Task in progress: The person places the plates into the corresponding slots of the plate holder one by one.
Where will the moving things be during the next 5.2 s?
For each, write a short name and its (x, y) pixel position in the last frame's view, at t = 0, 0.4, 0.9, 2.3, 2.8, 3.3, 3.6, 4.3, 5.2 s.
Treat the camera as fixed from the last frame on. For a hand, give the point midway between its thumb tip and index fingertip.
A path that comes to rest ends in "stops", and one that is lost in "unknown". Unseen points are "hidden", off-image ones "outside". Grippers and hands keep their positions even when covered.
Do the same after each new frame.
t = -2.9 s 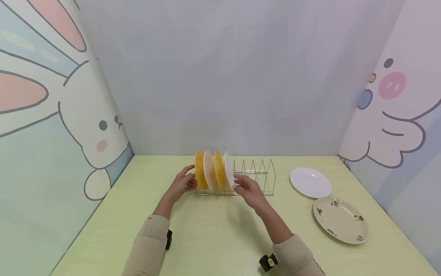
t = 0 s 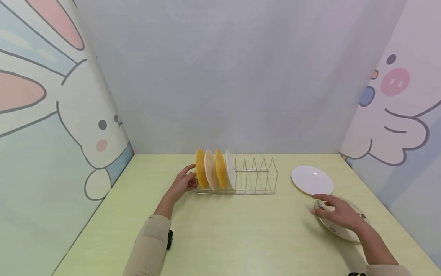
beige floral plate: (342, 220) (342, 220) (342, 217) (335, 206) (312, 191) (297, 181) (287, 175) (267, 162) (243, 157)
right hand: (316, 206) (325, 212) (324, 221) (347, 206) (328, 196) (313, 186) (303, 179) (275, 168) (248, 164)

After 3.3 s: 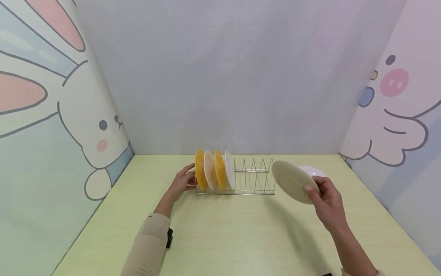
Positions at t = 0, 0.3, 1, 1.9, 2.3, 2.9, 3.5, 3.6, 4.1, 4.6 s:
beige floral plate: (295, 182) (285, 175) (265, 162) (242, 158) (240, 163) (237, 168) stops
right hand: (311, 186) (301, 179) (274, 168) (247, 164) (241, 169) (238, 173) (245, 182) (247, 185) (263, 194) (279, 189)

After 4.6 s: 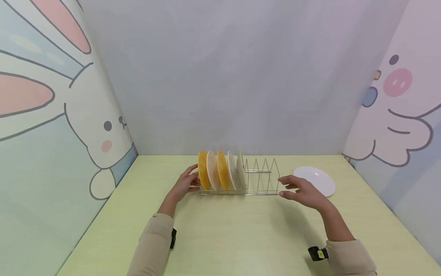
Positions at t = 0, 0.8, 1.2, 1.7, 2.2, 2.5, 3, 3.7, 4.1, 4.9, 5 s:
white plate: (315, 181) (315, 181) (315, 181) (314, 180) (314, 181) (313, 178) (315, 169) (312, 169) (300, 163) (273, 154) (269, 154)
right hand: (282, 189) (305, 184) (309, 185) (310, 193) (312, 193) (316, 187) (329, 172) (327, 172) (315, 169) (285, 161) (281, 161)

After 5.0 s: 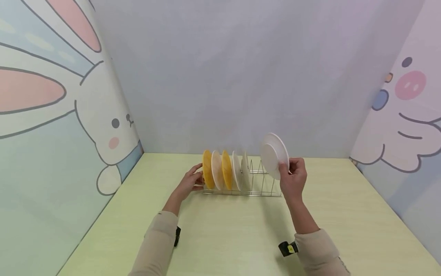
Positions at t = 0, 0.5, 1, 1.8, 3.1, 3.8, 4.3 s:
white plate: (274, 156) (262, 162) (259, 169) (257, 172) (258, 175) (255, 182) (255, 182)
wire plate rack: (244, 181) (244, 181) (244, 181) (244, 181) (244, 186) (242, 191) (242, 191)
left hand: (202, 169) (202, 169) (202, 169) (200, 169) (204, 178) (198, 172) (213, 182)
right hand: (287, 163) (270, 168) (263, 174) (262, 177) (283, 194) (286, 199) (285, 179)

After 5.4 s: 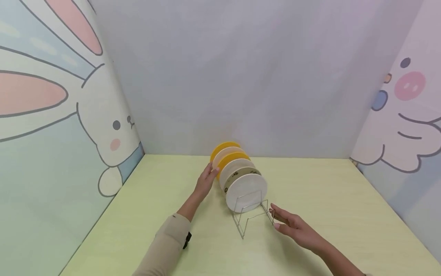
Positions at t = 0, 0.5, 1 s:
left hand: (215, 165) (214, 172) (225, 181)
right hand: (275, 217) (279, 190) (262, 174)

